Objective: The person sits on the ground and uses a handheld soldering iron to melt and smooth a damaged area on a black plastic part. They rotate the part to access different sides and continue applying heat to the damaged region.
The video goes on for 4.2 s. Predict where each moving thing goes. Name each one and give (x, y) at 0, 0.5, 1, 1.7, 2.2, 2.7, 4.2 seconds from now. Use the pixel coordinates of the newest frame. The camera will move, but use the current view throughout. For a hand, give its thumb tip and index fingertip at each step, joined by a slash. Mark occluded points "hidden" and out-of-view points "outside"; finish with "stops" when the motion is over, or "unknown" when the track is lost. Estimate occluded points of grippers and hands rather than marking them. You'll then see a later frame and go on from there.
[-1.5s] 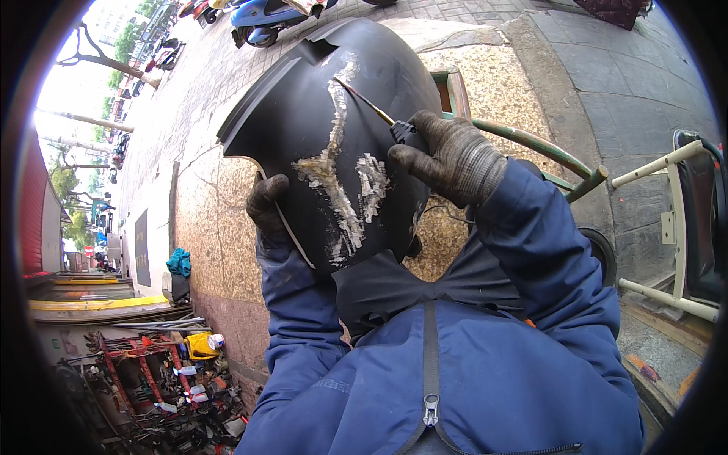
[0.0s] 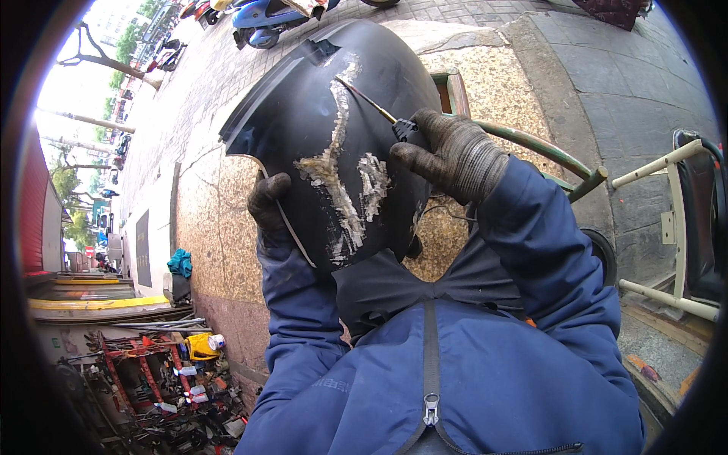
left hand: (273, 179)/(306, 145) (281, 184)/(312, 152) (278, 181)/(306, 148) (271, 191)/(297, 165) (277, 193)/(306, 162) (277, 187)/(307, 154) (288, 203)/(315, 169)
right hand: (397, 152)/(416, 136) (398, 162)/(416, 140) (400, 148)/(420, 132) (400, 139)/(421, 123) (396, 140)/(417, 127) (397, 137)/(418, 127) (392, 152)/(415, 143)

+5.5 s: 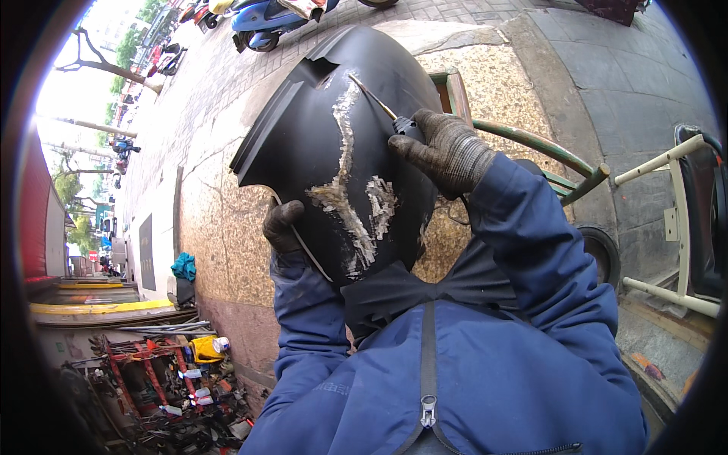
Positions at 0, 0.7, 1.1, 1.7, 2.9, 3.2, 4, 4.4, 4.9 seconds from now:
black plastic scooter panel with white inside: (345, 154) (338, 157) (340, 156) (340, 158) (343, 145) stops
soldering iron with black handle: (404, 125) (415, 123) (424, 117) (484, 130) (471, 151) (442, 156) (436, 147) stops
left hand: (292, 209)/(316, 172) (307, 206)/(314, 159) (302, 201)/(310, 197) (263, 194)/(280, 187) (270, 147)/(302, 126) (276, 143)/(309, 126) (284, 136)/(316, 120) stops
right hand: (397, 144)/(416, 130) (409, 139)/(417, 132) (416, 135)/(425, 125) (470, 148)/(476, 139) (456, 177)/(458, 154) (444, 191)/(436, 156) (446, 180)/(439, 146) (445, 184)/(440, 148) (453, 180)/(439, 149)

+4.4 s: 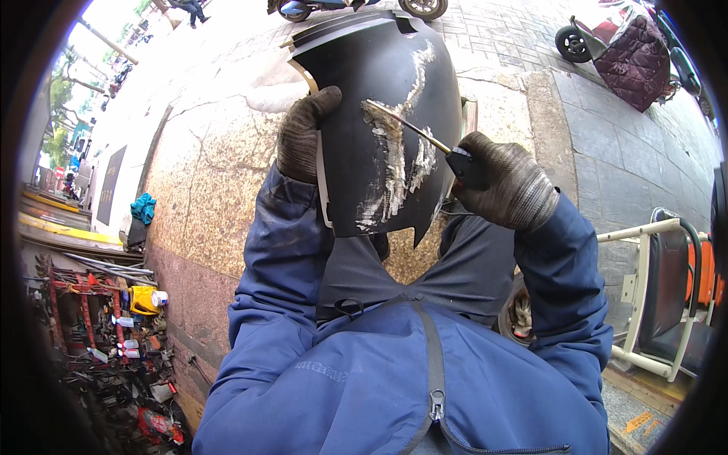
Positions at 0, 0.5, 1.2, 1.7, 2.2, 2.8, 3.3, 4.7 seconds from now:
black plastic scooter panel with white inside: (384, 121) (384, 122) (384, 122) (384, 122) (384, 122) (378, 123) (368, 116) (369, 120)
soldering iron with black handle: (458, 159) (458, 160) (459, 158) (458, 162) (457, 161) (453, 161) (462, 116) (466, 131)
left hand: (325, 93)/(360, 94) (332, 92)/(365, 92) (329, 92)/(369, 92) (327, 94)/(359, 92) (328, 93)/(363, 90) (318, 93)/(354, 88) (308, 79)/(334, 76) (319, 77)/(342, 71)
right hand: (459, 189)/(463, 158) (466, 188)/(462, 158) (466, 186)/(464, 157) (465, 193)/(462, 159) (465, 193)/(461, 157) (462, 191)/(459, 158) (465, 139)/(457, 109) (472, 160)/(465, 121)

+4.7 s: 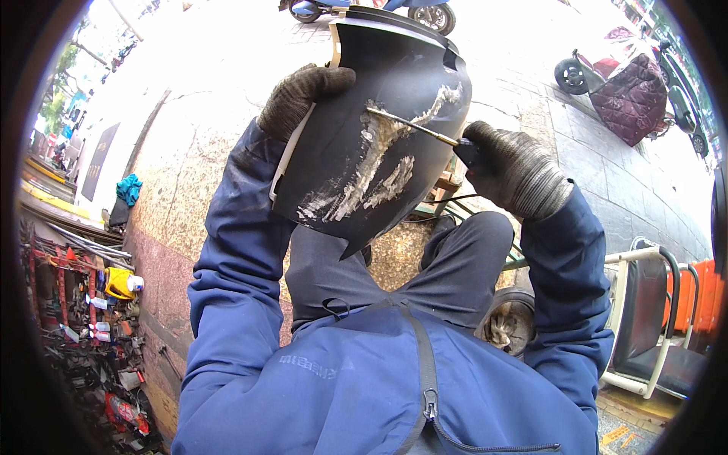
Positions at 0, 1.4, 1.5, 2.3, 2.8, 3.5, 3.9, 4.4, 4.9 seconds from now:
black plastic scooter panel with white inside: (378, 127) (377, 130) (377, 130) (369, 124) (368, 124) (371, 130) (371, 122) (373, 134) (368, 156)
soldering iron with black handle: (465, 149) (454, 170) (452, 176) (431, 207) (426, 216) (422, 213) (460, 190) (457, 203) (446, 211)
left hand: (338, 80)/(359, 77) (340, 75)/(356, 79) (339, 75)/(355, 79) (325, 66)/(336, 70) (326, 66)/(337, 71) (322, 69)/(335, 72) (323, 69)/(337, 71) (316, 88)/(338, 89) (228, 104)/(272, 96)
right hand: (468, 176)/(465, 140) (457, 182)/(459, 166) (456, 185)/(456, 167) (422, 238)/(425, 201) (421, 242)/(423, 209) (424, 233)/(426, 201) (439, 209)/(451, 183) (443, 206)/(446, 196) (429, 217)/(433, 206)

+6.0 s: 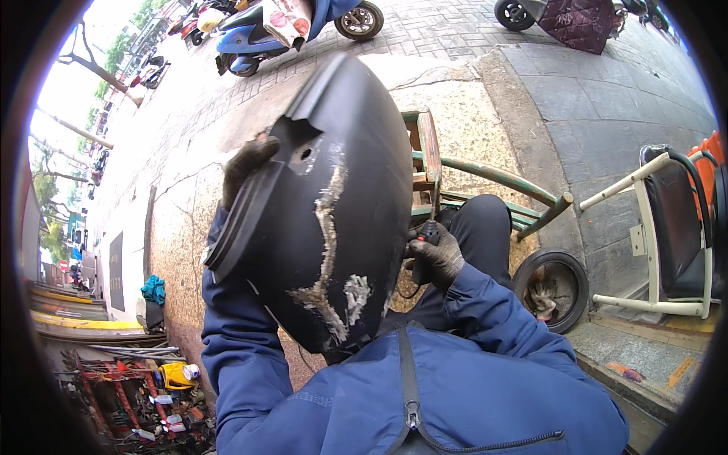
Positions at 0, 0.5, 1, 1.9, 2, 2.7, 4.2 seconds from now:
black plastic scooter panel with white inside: (324, 210) (278, 183) (290, 178) (330, 77) (341, 75) (414, 141) (404, 156)
soldering iron with black handle: (430, 233) (444, 225) (445, 225) (450, 228) (449, 230) (450, 235) (411, 214)
left hand: (255, 146)/(272, 148) (231, 164)/(244, 137) (234, 175)/(243, 157) (331, 115)/(336, 109) (348, 121)/(345, 117) (408, 177)/(390, 171) (314, 171)/(319, 178)
right hand: (414, 243)/(419, 230) (429, 234)/(437, 222) (431, 235)/(438, 224) (435, 239)/(442, 227) (434, 241)/(441, 228) (434, 250)/(439, 235) (399, 227)/(407, 219)

